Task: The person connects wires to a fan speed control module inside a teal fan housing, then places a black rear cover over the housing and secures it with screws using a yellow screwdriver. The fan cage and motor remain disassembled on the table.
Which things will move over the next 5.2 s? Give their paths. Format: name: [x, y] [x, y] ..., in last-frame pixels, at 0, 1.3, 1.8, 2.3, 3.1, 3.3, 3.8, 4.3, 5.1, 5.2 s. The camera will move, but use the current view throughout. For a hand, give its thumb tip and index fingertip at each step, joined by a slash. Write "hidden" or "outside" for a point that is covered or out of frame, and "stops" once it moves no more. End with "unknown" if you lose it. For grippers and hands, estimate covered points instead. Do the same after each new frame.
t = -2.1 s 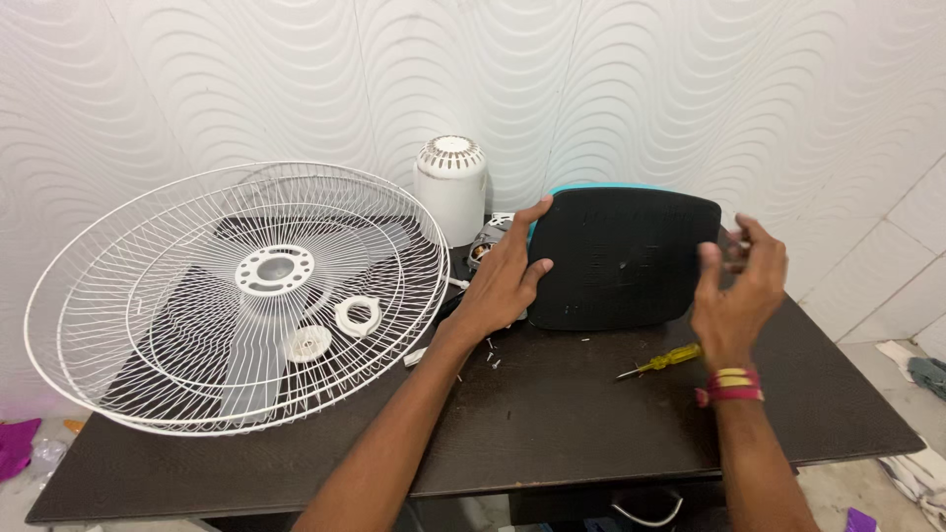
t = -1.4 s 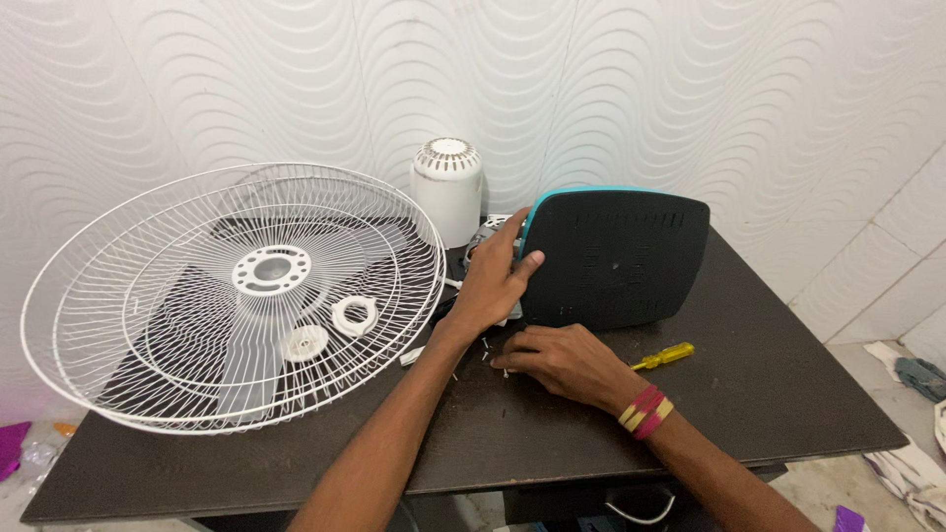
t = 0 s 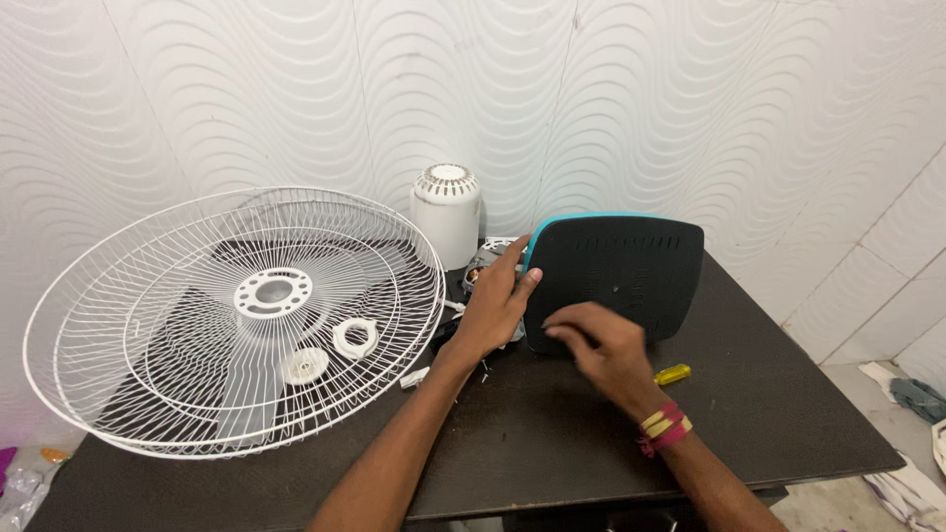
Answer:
teal fan base with black cover: [613, 284] [616, 284] [617, 280] [617, 286] [610, 300] [614, 304] [619, 293] stops
small silver screw: [544, 327] [612, 285] [602, 279] [571, 268] [564, 274] [563, 275] [559, 278] [572, 261] [552, 262] [550, 262]
left hand: [540, 267]/[529, 231] [551, 276]/[547, 276] [555, 281]/[543, 275] [548, 269]/[544, 268] [551, 271]/[543, 288] [551, 274]/[545, 288] [554, 271]/[545, 276] [539, 271]/[537, 271] stops
right hand: [554, 332]/[553, 322] [617, 282]/[615, 278] [606, 287]/[610, 277] [573, 275]/[579, 265] [710, 224]/[717, 225] [718, 229]/[723, 231] [561, 282]/[567, 280] [577, 268]/[581, 264] [557, 263]/[560, 259] [556, 264]/[559, 258]

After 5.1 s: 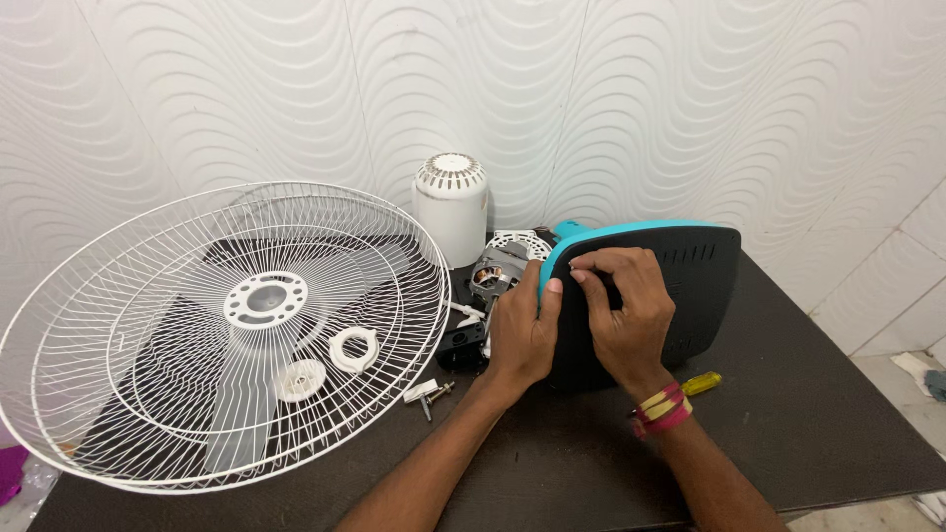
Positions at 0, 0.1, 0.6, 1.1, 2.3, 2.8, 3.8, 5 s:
yellow screwdriver: [693, 386] [693, 386] [693, 386] [693, 386] [693, 386] [693, 386] [693, 386] [709, 346]
left hand: [556, 279]/[556, 278] [555, 278]/[556, 276] [557, 276]/[556, 277] [558, 278]/[554, 271] [564, 283]/[559, 280] [565, 284]/[562, 280] [566, 285]/[563, 277] [594, 306]/[590, 258]
right hand: [577, 268]/[581, 263] [576, 269]/[580, 263] [569, 267]/[579, 261] [561, 255]/[582, 277] [576, 263]/[588, 263] [569, 271]/[593, 268] [583, 259]/[595, 269] [717, 357]/[724, 337]

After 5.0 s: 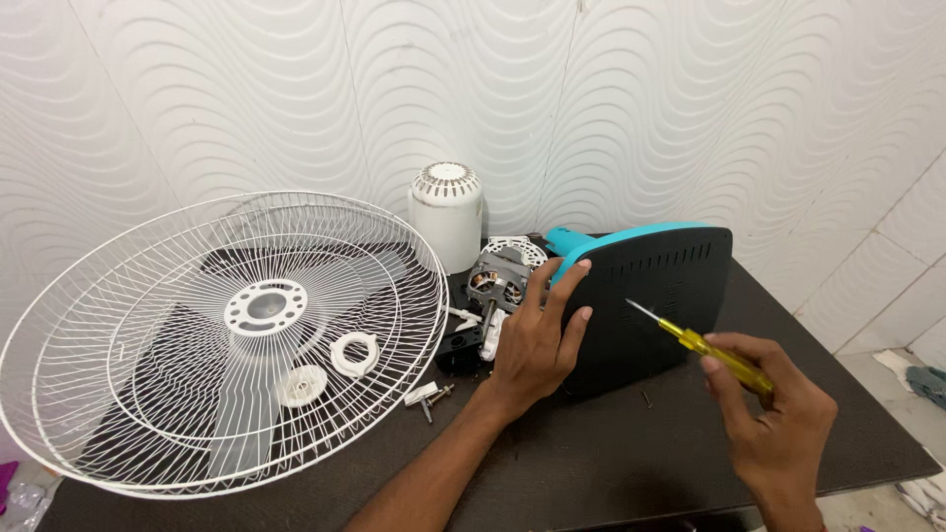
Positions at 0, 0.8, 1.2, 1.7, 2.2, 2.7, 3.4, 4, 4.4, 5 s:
yellow screwdriver: [698, 344] [649, 311] [647, 315] [647, 317] [639, 322] [643, 315] [647, 309] [638, 311] [629, 310] [620, 307]
left hand: [587, 309]/[581, 262] [587, 310]/[546, 248] [588, 309]/[573, 263] [589, 308]/[571, 262] [592, 310]/[574, 262] [592, 310]/[572, 261] [595, 310]/[574, 260] [588, 308]/[571, 266] [589, 309]/[568, 264] [588, 307]/[567, 260]
right hand: [706, 355]/[713, 336] [659, 329]/[668, 309] [662, 315]/[669, 320] [669, 317]/[674, 332] [636, 337]/[667, 328] [651, 328]/[675, 297] [638, 325]/[661, 304] [631, 319]/[655, 319] [630, 332]/[651, 312] [615, 320]/[642, 341]

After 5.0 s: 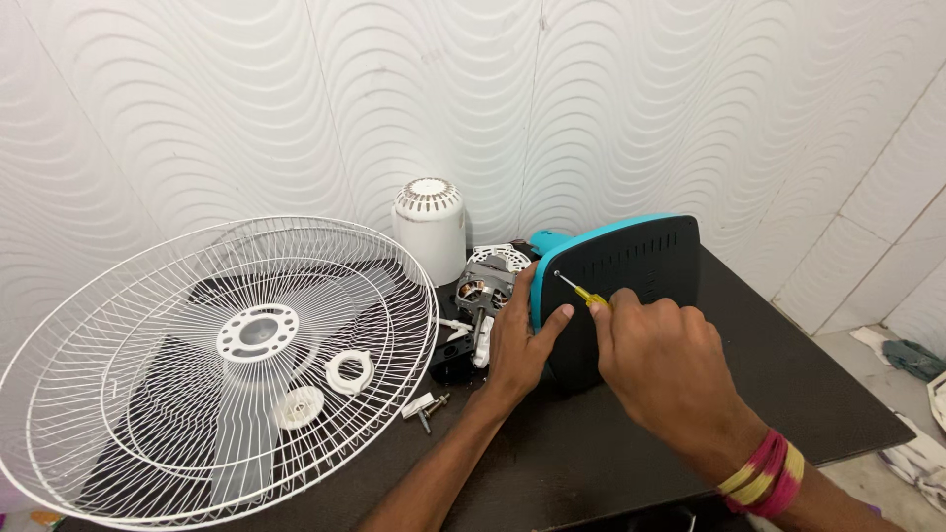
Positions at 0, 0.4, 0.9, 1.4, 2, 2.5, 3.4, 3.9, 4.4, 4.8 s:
yellow screwdriver: [596, 301] [602, 305] [598, 395] [567, 393] stops
small silver screw: hidden hidden hidden [490, 399] [489, 397] [547, 352] [559, 364] [554, 366] [555, 364] hidden
left hand: [570, 305]/[547, 262] [571, 306]/[548, 266] [571, 311]/[551, 258] [552, 296]/[533, 244] [549, 292]/[534, 244] [545, 287]/[529, 257] [554, 332]/[538, 288] [560, 352]/[534, 274] [550, 352]/[533, 285] [556, 341]/[538, 283]
right hand: [595, 315]/[621, 334] [606, 301]/[618, 349] [598, 407]/[603, 394] [532, 415]/[515, 389] [505, 396]/[498, 383] [553, 357]/[551, 348] [565, 366]/[567, 357] [561, 367]/[565, 360] stops

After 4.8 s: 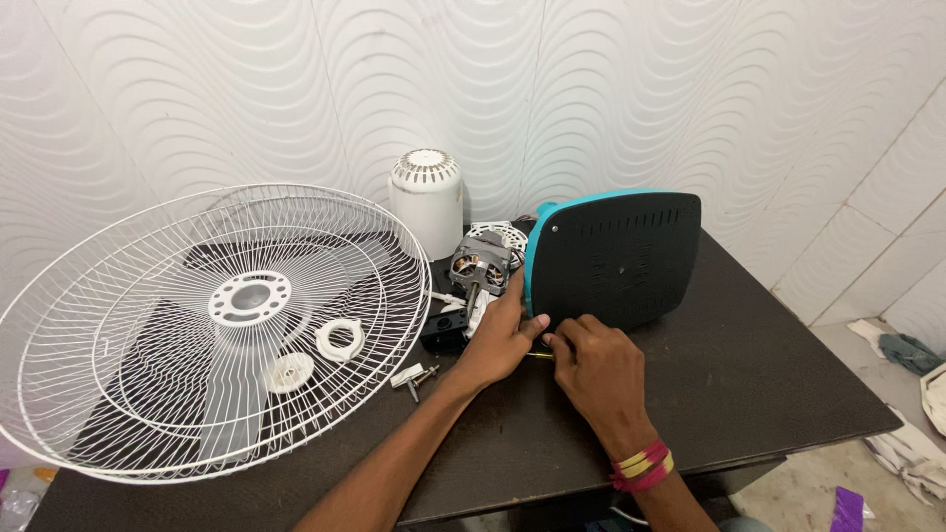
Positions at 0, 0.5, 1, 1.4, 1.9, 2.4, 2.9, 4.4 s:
yellow screwdriver: [548, 356] [548, 356] [548, 356] [548, 356] [566, 373] [570, 373] [596, 361] [578, 358]
left hand: [549, 317]/[533, 258] [547, 321]/[533, 265] [544, 320]/[531, 267] [540, 335]/[528, 275] [563, 349]/[527, 265] [556, 343]/[528, 273] [551, 322]/[537, 283] [550, 321]/[537, 285]
right hand: [551, 336]/[561, 337] [554, 340]/[563, 344] [553, 338]/[569, 343] [583, 382]/[579, 352] [580, 383]/[575, 366] [588, 382]/[581, 364] [617, 376]/[613, 358] [594, 373]/[590, 355]

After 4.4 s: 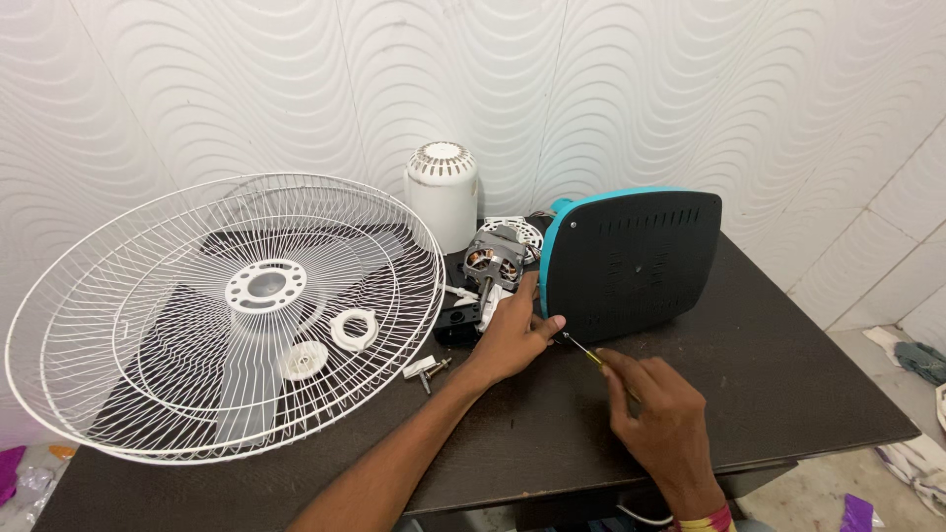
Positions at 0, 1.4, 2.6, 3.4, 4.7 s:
right hand: [607, 373]/[604, 355] [595, 374]/[613, 364] [634, 383]/[643, 353] [609, 369]/[633, 362] [635, 375]/[649, 367]

